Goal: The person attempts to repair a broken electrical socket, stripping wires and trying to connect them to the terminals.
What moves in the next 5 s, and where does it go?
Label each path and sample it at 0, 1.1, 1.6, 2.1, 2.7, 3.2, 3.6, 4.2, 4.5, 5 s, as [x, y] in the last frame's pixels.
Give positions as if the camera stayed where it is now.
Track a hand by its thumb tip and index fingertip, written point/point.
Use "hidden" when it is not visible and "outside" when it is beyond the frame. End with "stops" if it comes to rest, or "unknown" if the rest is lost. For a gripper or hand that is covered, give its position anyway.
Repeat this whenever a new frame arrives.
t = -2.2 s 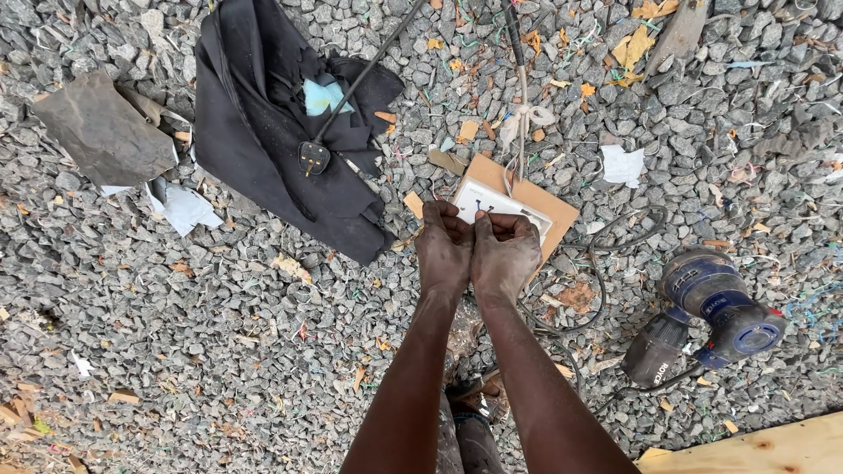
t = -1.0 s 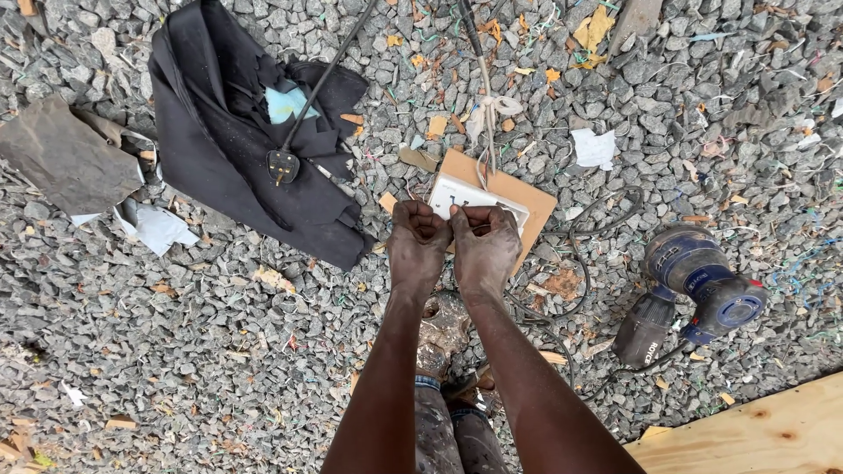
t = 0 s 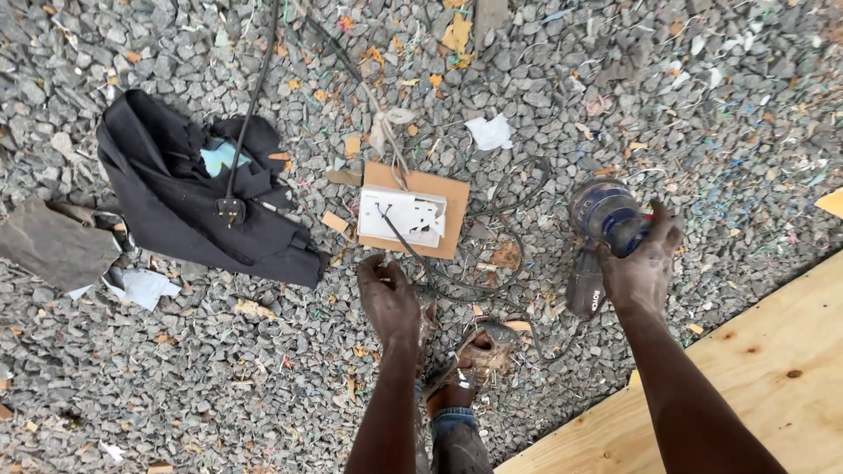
blue orbital sander: [609, 234] [627, 258] [636, 265] [628, 265] [621, 258] [620, 248] [607, 244] [621, 247] [641, 249] [674, 237]
black sander cord with bare wire ends: [461, 287] [461, 287] [461, 287] [461, 287] [469, 266] [467, 268] [468, 266] [471, 267] [483, 287] [469, 280]
left hand: [393, 265]/[382, 256] [406, 268]/[391, 222] [401, 275]/[391, 223] [379, 251]/[373, 231] [381, 200]/[377, 208] [379, 200]/[381, 209] [380, 204]/[380, 212] [419, 255]/[417, 271] [495, 331]/[512, 334] [462, 360]/[466, 364]
right hand: [593, 252]/[656, 203] [626, 266]/[699, 233] [632, 276]/[703, 245] [629, 274]/[697, 243] [622, 269]/[687, 236] [620, 258]/[681, 220] [607, 256]/[662, 213] [619, 254]/[687, 221] [642, 255]/[713, 225] [669, 255]/[747, 219]

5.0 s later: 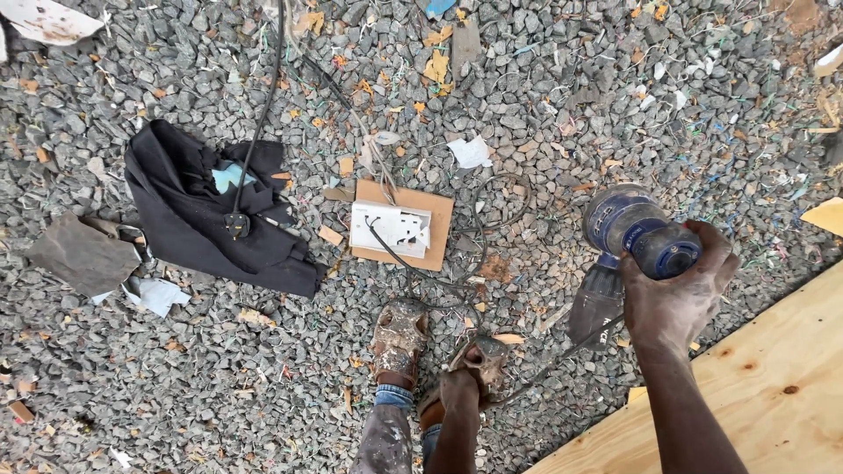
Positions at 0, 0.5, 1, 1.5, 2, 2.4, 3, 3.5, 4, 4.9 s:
blue orbital sander: [631, 242] [569, 251] [574, 267] [559, 273] [559, 266] [560, 260] [561, 262] [563, 263] [556, 264] [519, 258]
black sander cord with bare wire ends: [461, 292] [452, 280] [452, 280] [449, 278] [450, 290] [450, 281] stops
left hand: [454, 371]/[459, 375] [383, 270]/[374, 237] [446, 303]/[447, 288] [362, 219]/[365, 227] [372, 225]/[373, 232] [364, 225]/[369, 233] [365, 219]/[366, 229] [369, 221]/[366, 225] [370, 218]/[370, 226] [362, 216]/[363, 224]
right hand: [627, 259]/[693, 223] [568, 273]/[621, 233] [571, 287]/[624, 251] [559, 292]/[608, 256] [561, 290]/[611, 254] [563, 284]/[612, 247] [564, 281]/[612, 247] [565, 284]/[613, 247] [559, 288]/[611, 253] [530, 284]/[566, 242]

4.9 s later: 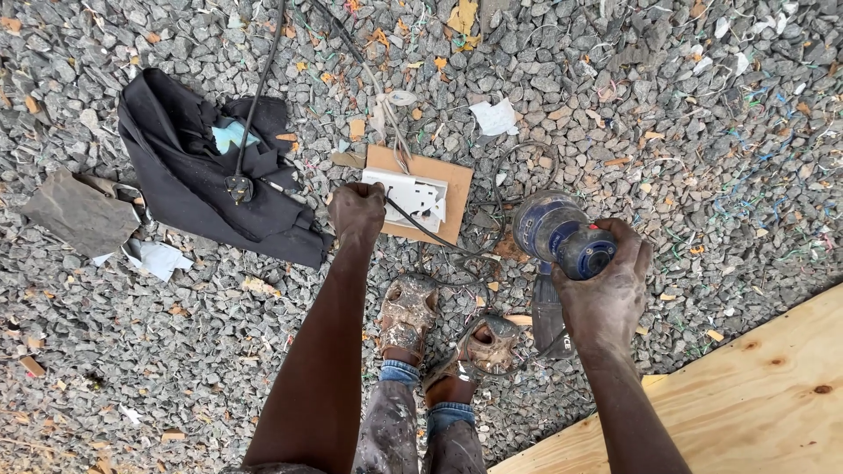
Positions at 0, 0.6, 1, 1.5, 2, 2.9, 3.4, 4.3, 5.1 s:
blue orbital sander: [560, 244] [596, 250] [619, 218] [662, 195] [647, 193] [610, 194] [610, 194] [733, 233] [698, 244]
black sander cord with bare wire ends: [468, 254] [461, 271] [475, 260] [475, 260] [475, 260] [422, 225] [470, 253] stops
left hand: [377, 187]/[377, 196] [380, 193]/[377, 196] [659, 289]/[616, 270] [601, 261]/[592, 221] [572, 263]/[558, 227] [380, 188]/[381, 197] [381, 189]/[383, 195] [567, 253]/[565, 257] [519, 283]/[515, 287]
right hand: [562, 271]/[607, 227] [630, 259]/[651, 216] [631, 244]/[615, 233] [608, 241]/[628, 226] [590, 238]/[619, 227] [425, 205]/[421, 194] [529, 222]/[570, 231] [658, 262]/[707, 272] [644, 268]/[690, 287]

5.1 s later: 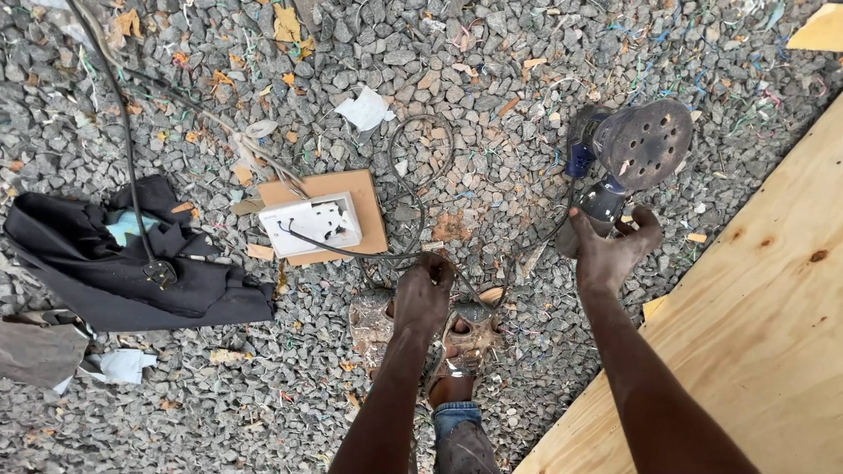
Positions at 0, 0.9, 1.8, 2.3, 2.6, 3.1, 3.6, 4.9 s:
broken white socket on brown board: [320, 220] [309, 207] [321, 212] stops
black sander cord with bare wire ends: [393, 255] [410, 222] [405, 230] [389, 262] [379, 254] [410, 256] [414, 243] [343, 309]
left hand: [447, 265]/[448, 269] [289, 222]/[295, 226] [272, 272]/[279, 274] [322, 286]/[324, 291] [254, 277]/[267, 275] [306, 303]/[315, 301] [346, 295]/[353, 287] [265, 431]/[266, 425]
right hand: [562, 204]/[620, 204] [292, 217]/[303, 177] [316, 237]/[305, 226] [307, 316]/[310, 292] [299, 289]/[307, 281] [375, 292]/[375, 289] [395, 276]/[395, 274] [283, 363]/[278, 360]

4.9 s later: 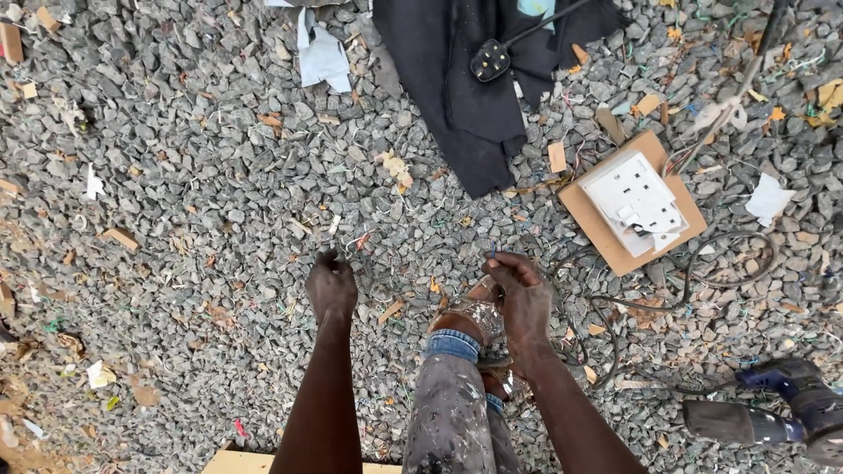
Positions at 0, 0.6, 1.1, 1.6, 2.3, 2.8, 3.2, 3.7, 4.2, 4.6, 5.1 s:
broken white socket on brown board: [632, 201] [632, 201] [632, 201] [632, 201] [632, 201] [634, 202] [647, 237] [699, 285] [736, 248] [721, 248] [721, 248]
black sander cord with bare wire ends: [613, 303] [601, 293] [686, 291] [690, 292] [729, 288] [715, 285] [637, 335] [652, 362] [679, 333] stops
left hand: [345, 261]/[340, 253] [323, 242]/[306, 220] [346, 241]/[315, 223] [347, 218]/[327, 205] [594, 85]/[596, 72] [616, 165]/[614, 153] [646, 239]/[650, 195] [682, 314]/[690, 246] [701, 236]/[704, 193] [543, 263]/[545, 253] [556, 277]/[552, 272]
right hand: [492, 263]/[489, 256] [457, 246]/[458, 247] [620, 218]/[631, 238] [612, 218]/[625, 234] [685, 224]/[657, 216] [694, 277]/[673, 279] [729, 292]/[708, 273] [774, 339]/[761, 314] [786, 346]/[756, 319] [677, 340]/[648, 322] [623, 309]/[612, 302]

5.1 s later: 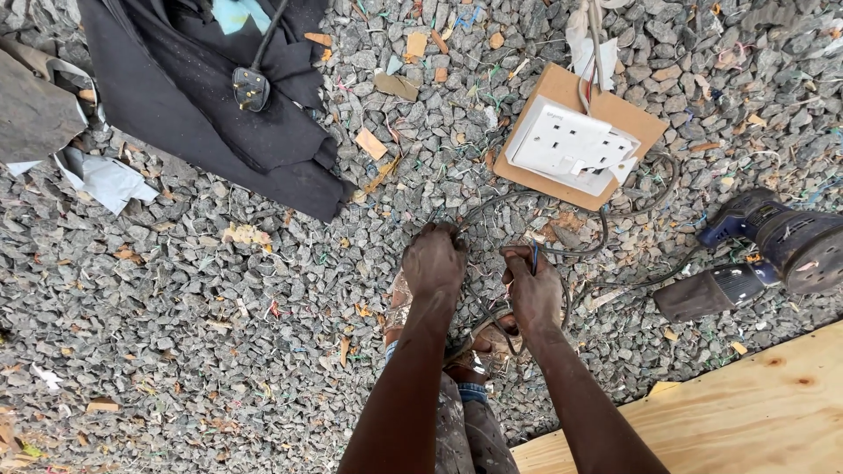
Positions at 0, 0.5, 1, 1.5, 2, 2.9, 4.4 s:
black sander cord with bare wire ends: [580, 252] [564, 257] [545, 266] [543, 276] [572, 276] [606, 264] [653, 275]
left hand: [459, 251]/[458, 247] [458, 255]/[445, 256] [490, 281]/[486, 274] [515, 324]/[519, 301] [593, 358]/[599, 340] [556, 279]/[549, 291] [660, 319]/[637, 333]
right hand: [514, 258]/[502, 256] [612, 321]/[595, 314] [571, 347]/[566, 342] [585, 374]/[566, 358] [596, 368]/[569, 366] [572, 308]/[544, 334] [601, 335]/[585, 333]

